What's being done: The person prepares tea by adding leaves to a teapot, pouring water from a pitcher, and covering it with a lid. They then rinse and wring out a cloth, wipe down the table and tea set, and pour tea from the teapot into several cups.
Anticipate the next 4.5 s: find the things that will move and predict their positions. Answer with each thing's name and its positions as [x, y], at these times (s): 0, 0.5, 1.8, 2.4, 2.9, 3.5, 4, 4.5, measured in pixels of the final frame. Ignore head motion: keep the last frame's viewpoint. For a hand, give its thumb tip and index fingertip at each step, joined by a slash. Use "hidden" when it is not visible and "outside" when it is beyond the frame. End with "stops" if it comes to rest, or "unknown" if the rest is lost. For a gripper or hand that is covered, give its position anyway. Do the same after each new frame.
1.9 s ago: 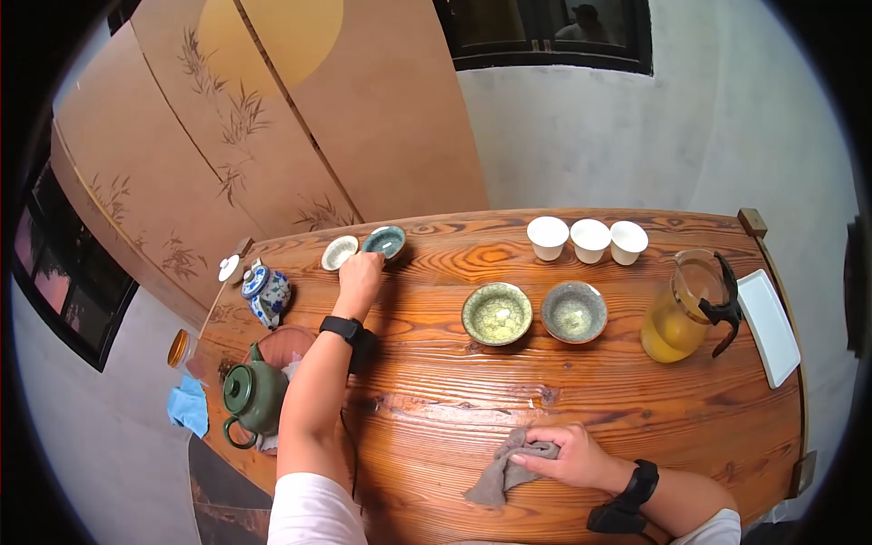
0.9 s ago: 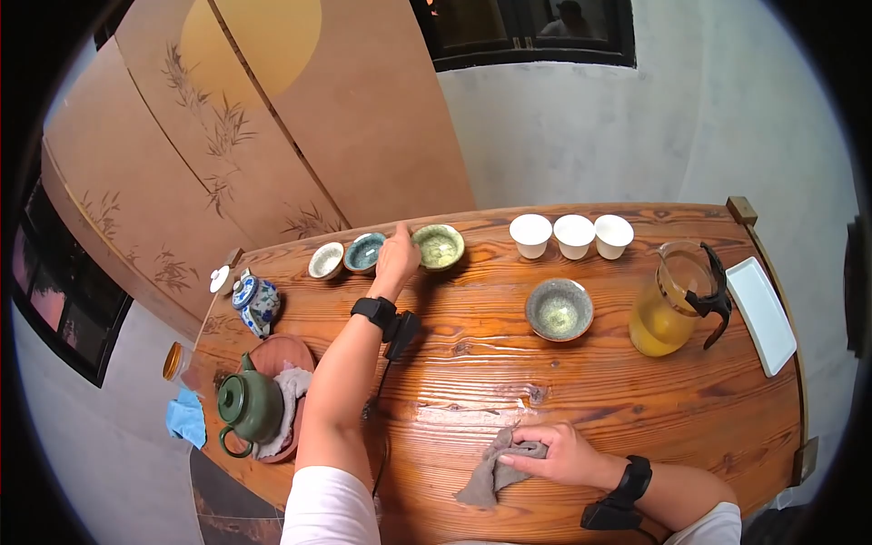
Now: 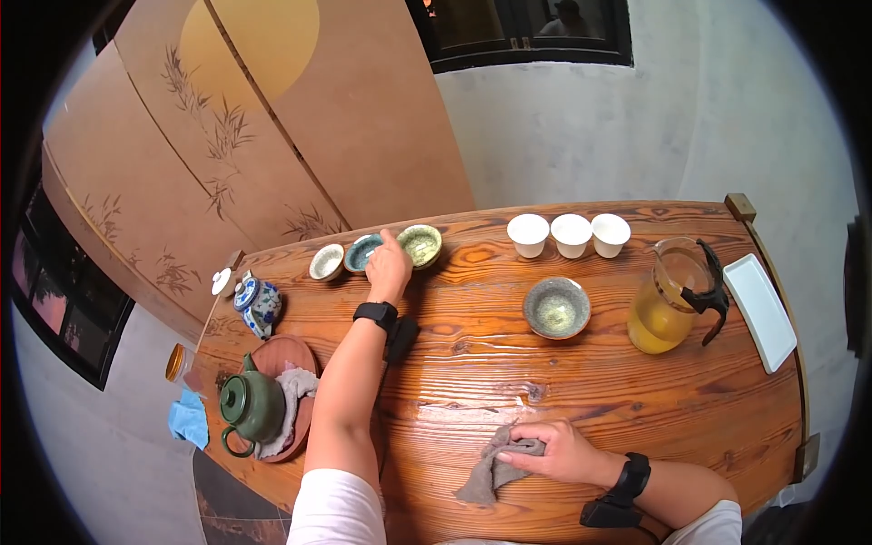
white porcelain cup: [529, 234] [529, 234] [529, 234] [529, 234] [529, 234] [530, 234] [524, 224] [705, 225]
purple and grey tea cloth: [496, 461] [500, 458] [473, 255] [529, 424] [534, 435] [525, 439] [519, 431] [539, 415]
left hand: [395, 249]/[386, 242] [470, 259]/[462, 242] [483, 275]/[492, 260] [514, 359]/[517, 337] [525, 253]/[502, 220] [540, 260]/[517, 215] [534, 244]/[521, 201] [676, 241]/[713, 191]
right hand: [502, 459]/[506, 445] [504, 452]/[508, 437] [515, 424]/[494, 417] [533, 412]/[529, 382] [520, 433]/[519, 411] [523, 440]/[526, 418] [517, 439]/[518, 399] [543, 412]/[561, 370]

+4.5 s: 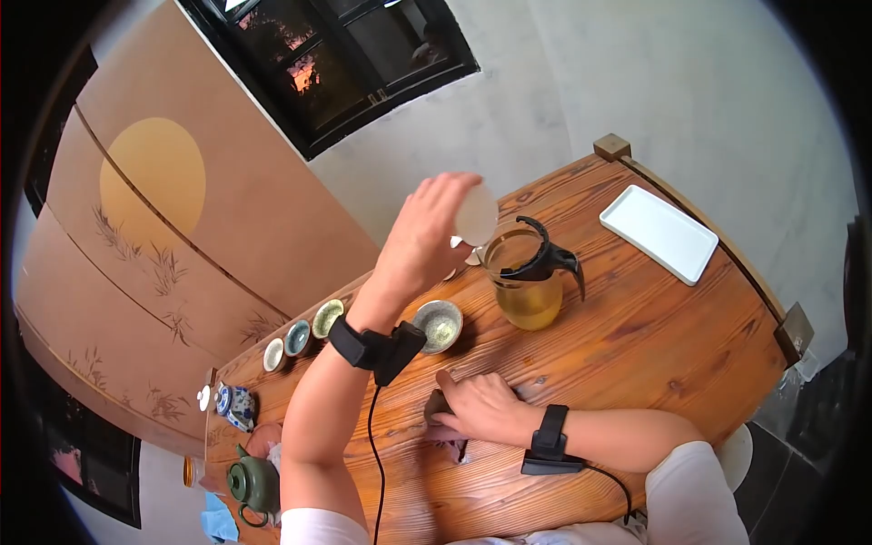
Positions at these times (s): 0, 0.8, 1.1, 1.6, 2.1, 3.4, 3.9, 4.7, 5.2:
grey ceramic tea bowl: [439, 327] [439, 327] [439, 327] [439, 327] [439, 327] [439, 327] [437, 324] [403, 370] [409, 417]
white porcelain cup: [474, 215] [378, 375] [381, 383] [386, 395] [391, 407] [364, 292] stops
purple and grey tea cloth: [440, 417] [451, 437] [383, 440] [412, 453] [429, 448] [442, 453] [443, 450] [437, 429] [410, 425]
left hand: [469, 238]/[474, 181] [400, 399]/[365, 348] [410, 441]/[380, 400] [418, 458]/[400, 425] [398, 422]/[381, 380] [374, 300]/[351, 280] [448, 346]/[425, 289] [415, 396]/[394, 347] [424, 447]/[404, 400]
right hand: [443, 414]/[445, 376] [429, 421]/[445, 418] [404, 451]/[392, 420] [429, 468]/[405, 448] [427, 447]/[421, 436] [433, 454]/[420, 443] [431, 447]/[419, 440] [431, 422]/[418, 408] [431, 453]/[406, 435]

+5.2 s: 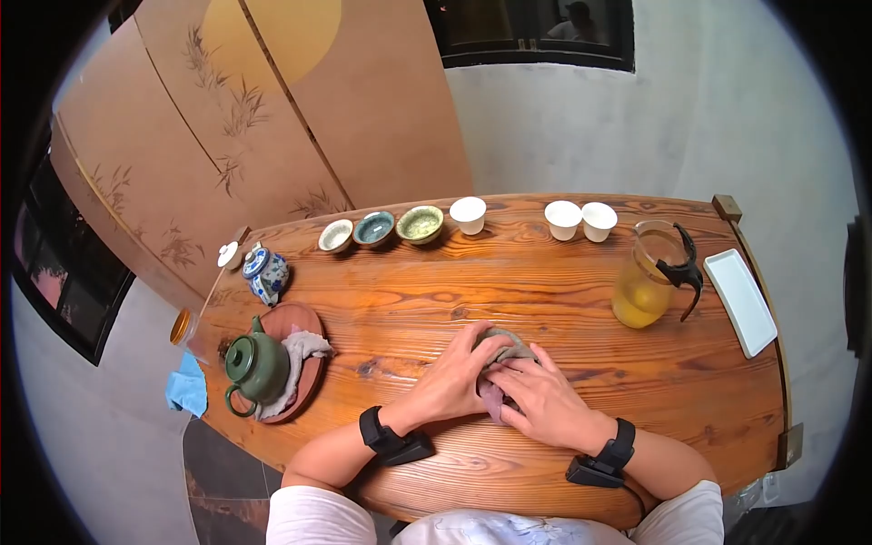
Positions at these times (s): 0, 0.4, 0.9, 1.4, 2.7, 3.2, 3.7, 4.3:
grey ceramic tea bowl: [496, 360] [485, 359] [408, 361] [394, 379] [386, 345] stops
white porcelain cup: [563, 219] [563, 219] [563, 219] [563, 219] [563, 219] [557, 217] [671, 212] [571, 295]
purple and grey tea cloth: [499, 368] [516, 390] [512, 304] [506, 249] [559, 390] [568, 383] [567, 382] [600, 362]
left hand: [497, 397]/[507, 339] [487, 395]/[488, 335] [419, 396]/[402, 340] [405, 419]/[391, 359] [556, 256]/[525, 209] [571, 230]/[547, 200] [645, 218]/[678, 184] [564, 322]/[560, 261]
right hand: [506, 406]/[491, 377] [523, 379]/[517, 371] [531, 261]/[521, 242] [503, 244]/[517, 222] [557, 373]/[549, 359] [566, 369]/[559, 344] [570, 357]/[559, 349] [602, 346]/[615, 318]

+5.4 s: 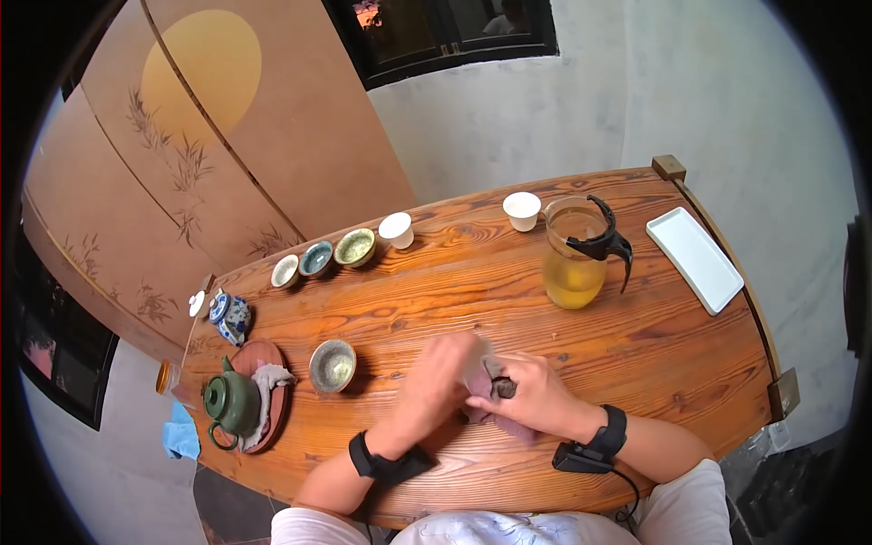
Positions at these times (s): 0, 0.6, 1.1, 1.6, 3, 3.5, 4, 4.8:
white porcelain cup: [476, 365] [475, 213] [484, 208] stops
white porcelain cup: [522, 210] [522, 210] [522, 210] [522, 210] [580, 182] [475, 236] [458, 294] [434, 369]
purple and grey tea cloth: [499, 395] [498, 399] [497, 396] [499, 387] [499, 392] [498, 379] [428, 403] [459, 415]
left hand: [464, 381]/[469, 332] [492, 225]/[464, 200] [497, 215]/[468, 189] [452, 333]/[450, 325] [551, 190]/[589, 166] [487, 269]/[486, 209] [441, 413]/[428, 354] [431, 384]/[435, 334]
right hand: [475, 409]/[484, 386] [477, 389]/[484, 383] [476, 390]/[496, 387] [490, 357]/[484, 355] [484, 366]/[474, 362] [493, 367]/[487, 354] [451, 432]/[432, 395] [465, 431]/[461, 413]

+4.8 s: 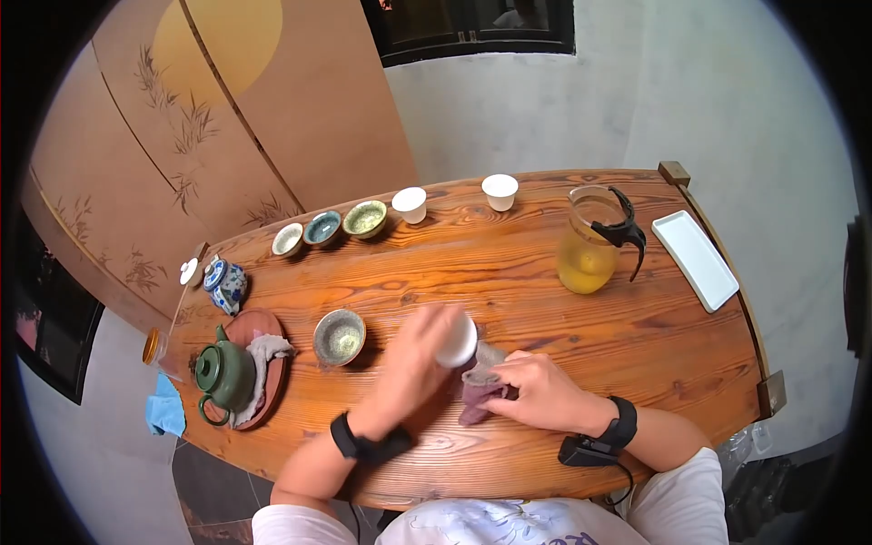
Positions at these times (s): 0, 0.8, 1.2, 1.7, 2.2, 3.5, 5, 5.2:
grey ceramic tea bowl: [339, 338] [339, 338] [339, 338] hidden hidden [340, 338] [412, 214] [411, 215]
white porcelain cup: [410, 204] [410, 204] [410, 204] [423, 201] [437, 198] [464, 194] stops
white porcelain cup: [456, 341] [547, 189] stops
purple and grey tea cloth: [481, 388] [492, 374] [491, 374] stops
left hand: [450, 358]/[462, 304] [549, 202]/[546, 172] [548, 206]/[543, 175] [442, 197]/[432, 180] [436, 206]/[431, 205] [325, 315]/[318, 319] [397, 221]/[399, 230] [405, 248]/[407, 252]
right hand: [487, 404]/[483, 386] [495, 384]/[490, 376] stops

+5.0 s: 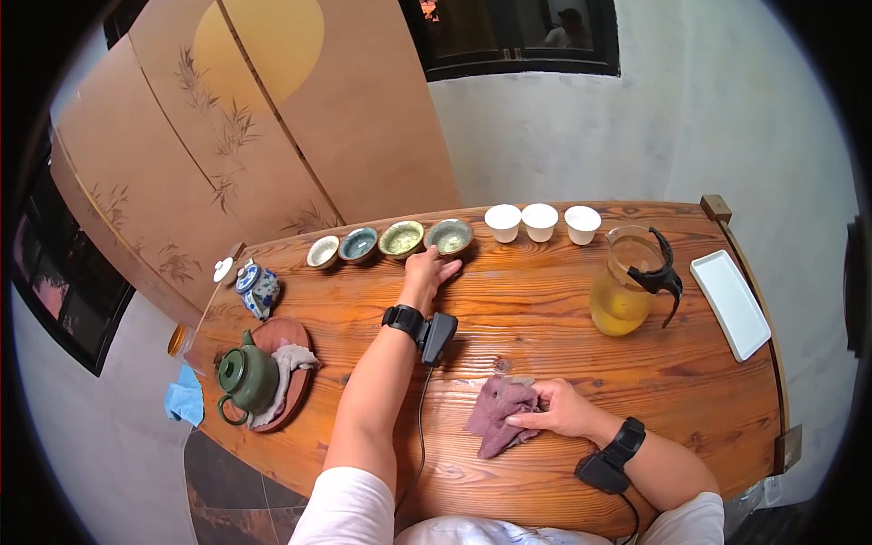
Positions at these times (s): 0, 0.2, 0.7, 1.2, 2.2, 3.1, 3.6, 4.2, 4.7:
purple and grey tea cloth: [503, 414] [502, 414] [478, 424] [455, 389] [451, 416] [449, 415] [447, 394] [430, 386] [438, 398]
left hand: [433, 245]/[435, 253] [438, 275]/[440, 278] [443, 426]/[454, 393] [411, 382]/[410, 380] [426, 390]/[427, 395] [429, 385]/[432, 392] [409, 370]/[416, 374] [360, 387]/[359, 378] [389, 399]/[395, 398]
right hand: [510, 421]/[503, 412] [513, 419]/[503, 410] [495, 403]/[476, 397] [505, 342]/[483, 337] [487, 379]/[476, 385] [486, 378]/[474, 380] [495, 359]/[478, 354] [505, 368]/[481, 356] [493, 376]/[489, 366]

